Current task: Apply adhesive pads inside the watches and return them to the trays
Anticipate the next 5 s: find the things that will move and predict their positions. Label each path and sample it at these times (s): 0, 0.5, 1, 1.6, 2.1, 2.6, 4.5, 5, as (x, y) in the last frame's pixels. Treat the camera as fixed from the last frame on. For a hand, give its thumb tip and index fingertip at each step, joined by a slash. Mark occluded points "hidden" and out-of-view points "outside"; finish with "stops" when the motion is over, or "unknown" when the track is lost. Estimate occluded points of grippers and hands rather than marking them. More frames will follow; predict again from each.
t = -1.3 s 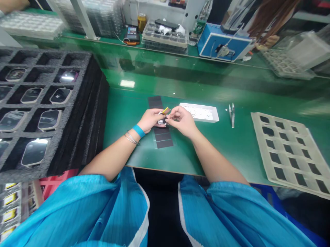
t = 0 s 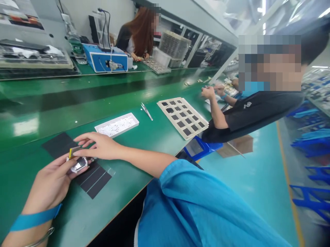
silver smartwatch with yellow battery: (78, 163) (76, 163) (71, 159) (72, 156) (77, 155) (18, 151) hidden hidden
left hand: (86, 158)/(83, 149) (86, 159)/(84, 151) (82, 155)/(78, 146) (85, 158)/(81, 147) (84, 157)/(84, 150) (16, 161)/(3, 142) unknown
right hand: (74, 156)/(74, 146) (74, 153)/(75, 158) (73, 159)/(73, 163) (77, 165)/(66, 151) (73, 165)/(63, 153) (75, 155)/(75, 138) unknown

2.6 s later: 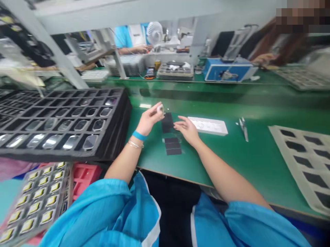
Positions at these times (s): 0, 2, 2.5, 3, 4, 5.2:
silver smartwatch with yellow battery: (160, 110) hidden hidden hidden (98, 101) (98, 101)
purple smartwatch with yellow battery: hidden hidden hidden (311, 90) (176, 122) (177, 124)

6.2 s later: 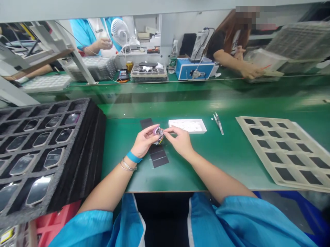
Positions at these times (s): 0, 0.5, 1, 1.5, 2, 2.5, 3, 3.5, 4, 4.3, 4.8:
purple smartwatch with yellow battery: (158, 133) (159, 133) (154, 130) (161, 137) (157, 140) (144, 133) (145, 134) (152, 138) (153, 141) (152, 141) (156, 139)
left hand: (160, 137)/(158, 126) (161, 137)/(159, 126) (154, 131)/(154, 123) (161, 137)/(163, 131) (160, 136)/(159, 133) (145, 131)/(145, 128) (146, 131)/(144, 128) (155, 135)/(155, 131) (157, 136)/(157, 134) (156, 136)/(156, 134) (159, 140)/(159, 135)
right hand: (164, 132)/(162, 133) (164, 132)/(161, 135) (158, 140)/(159, 135) (165, 131)/(163, 126) (160, 131)/(156, 126) (154, 136)/(152, 137) (153, 135)/(152, 138) (155, 138)/(160, 137) (156, 140)/(161, 135) (156, 140)/(158, 135) (156, 133)/(155, 134)

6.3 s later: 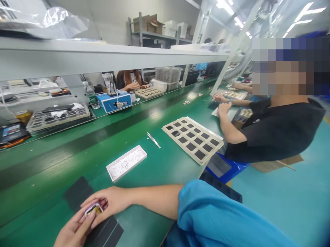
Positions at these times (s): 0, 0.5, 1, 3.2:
purple smartwatch with yellow battery: (93, 209) (95, 213) (83, 207) hidden
right hand: (91, 235)/(79, 207) (94, 230)/(80, 210) (89, 219)/(84, 192) (101, 199)/(103, 192)

